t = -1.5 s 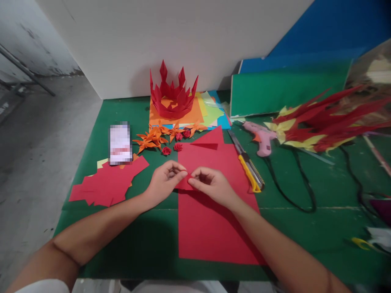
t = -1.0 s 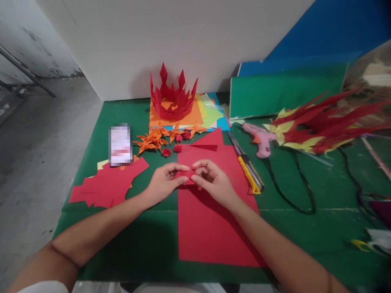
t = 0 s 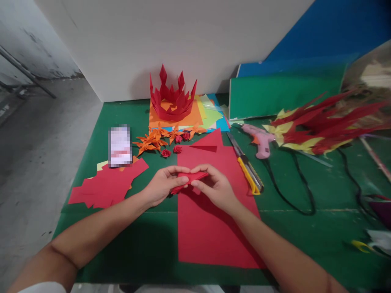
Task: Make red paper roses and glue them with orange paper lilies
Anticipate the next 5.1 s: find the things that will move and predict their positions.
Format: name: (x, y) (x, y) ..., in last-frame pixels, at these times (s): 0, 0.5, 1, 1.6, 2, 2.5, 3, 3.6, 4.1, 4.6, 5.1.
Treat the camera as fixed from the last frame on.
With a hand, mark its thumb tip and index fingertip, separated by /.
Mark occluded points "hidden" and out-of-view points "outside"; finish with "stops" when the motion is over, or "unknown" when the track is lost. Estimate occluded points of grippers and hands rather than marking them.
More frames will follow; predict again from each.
left hand: (193, 178)/(189, 172) (194, 181)/(190, 173) (189, 181)/(195, 179) (189, 178)/(188, 169) (185, 170)/(187, 168) (189, 173)/(189, 169) (192, 180)/(189, 171) (192, 182)/(189, 175) (189, 173)/(186, 171) (192, 177)/(187, 174) (193, 182)/(190, 175)
right hand: (191, 180)/(193, 173) (192, 181)/(194, 174) (194, 176)/(196, 177) (201, 171)/(206, 179) (195, 177)/(201, 167) (195, 177)/(199, 168) (199, 174)/(198, 171) (195, 177)/(193, 178) (198, 176)/(195, 171) (195, 176)/(192, 177) (191, 179)/(188, 181)

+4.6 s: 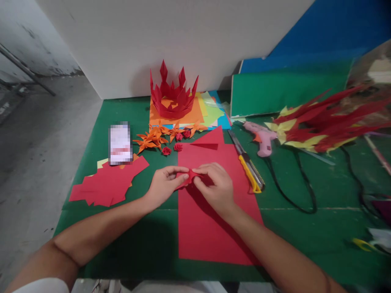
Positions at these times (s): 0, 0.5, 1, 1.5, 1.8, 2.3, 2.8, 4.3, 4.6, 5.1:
small folded red paper piece: (189, 177) (187, 177) (186, 176) (187, 177) (186, 180) (183, 183) (183, 184) (186, 177) (185, 177) (183, 175)
right hand: (196, 174)/(193, 175) (192, 177)/(189, 179) (192, 177)/(187, 178) (197, 175)/(193, 173) (196, 175)/(192, 176) (192, 178)/(190, 179) (192, 178)/(189, 179) (194, 177)/(190, 177) (194, 177)/(188, 176) (194, 178)/(185, 173)

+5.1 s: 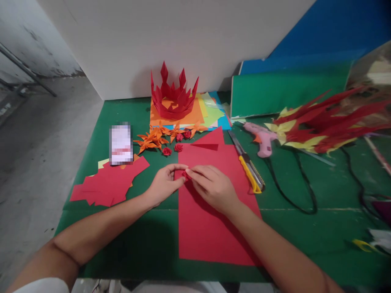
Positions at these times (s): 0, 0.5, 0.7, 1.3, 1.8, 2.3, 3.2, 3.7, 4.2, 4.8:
small folded red paper piece: (183, 175) (186, 180) (186, 183) (186, 181) (186, 179) (188, 177) (186, 178) (184, 176) (181, 173) (185, 174)
right hand: (194, 178)/(186, 173) (197, 173)/(196, 176) (194, 180)/(195, 183) (193, 181)/(191, 181) (196, 177)/(194, 178) (197, 175)/(195, 177) (193, 176)/(192, 180) (192, 177)/(189, 176) (190, 179)/(184, 171) (193, 172)/(187, 172)

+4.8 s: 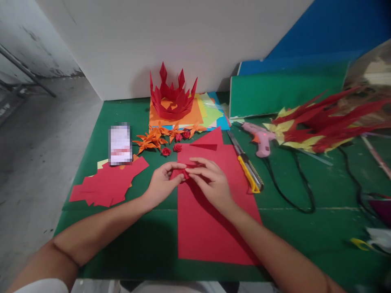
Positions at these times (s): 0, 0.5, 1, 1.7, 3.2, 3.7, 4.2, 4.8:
left hand: (187, 175)/(185, 168) (184, 177)/(190, 172) (185, 178)/(192, 173) (189, 175)/(188, 174) stops
right hand: (192, 172)/(187, 172) (189, 175)/(193, 169) (189, 177)/(192, 168) (189, 177)/(192, 168) (188, 176)/(195, 172) stops

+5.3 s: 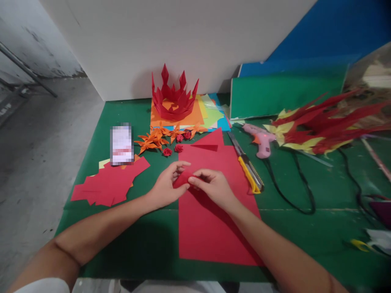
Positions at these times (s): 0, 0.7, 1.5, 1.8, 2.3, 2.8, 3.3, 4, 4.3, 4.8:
left hand: (190, 184)/(190, 167) (190, 177)/(187, 172) (183, 168)/(185, 166) (181, 166)/(183, 161) (186, 172)/(185, 161) (181, 167)/(186, 163) (181, 169)/(185, 163) (183, 172)/(188, 166) stops
right hand: (188, 178)/(192, 183) (191, 175)/(197, 180) (196, 173)/(201, 168) (183, 187)/(194, 179) (190, 178)/(190, 178) stops

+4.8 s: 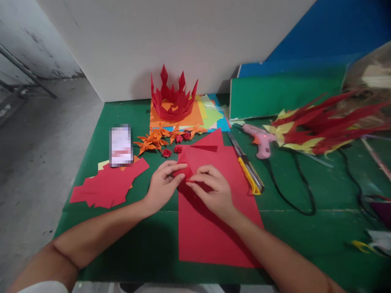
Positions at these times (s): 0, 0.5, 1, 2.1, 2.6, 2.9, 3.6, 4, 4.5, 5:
left hand: (184, 173)/(187, 166) (184, 174)/(187, 166) (184, 176)/(190, 170) (186, 179)/(193, 172) (185, 180)/(192, 175) (185, 180)/(192, 176) (186, 177)/(189, 175) (185, 176)/(188, 173) (183, 173)/(184, 169) (191, 181)/(182, 168)
right hand: (190, 180)/(188, 181) (190, 178)/(189, 179) (190, 177)/(189, 180) (189, 177)/(197, 179) (188, 179)/(195, 177) (188, 179)/(196, 182) (186, 181)/(193, 184) (185, 181)/(198, 190) (189, 175)/(188, 189) (191, 176)/(195, 181)

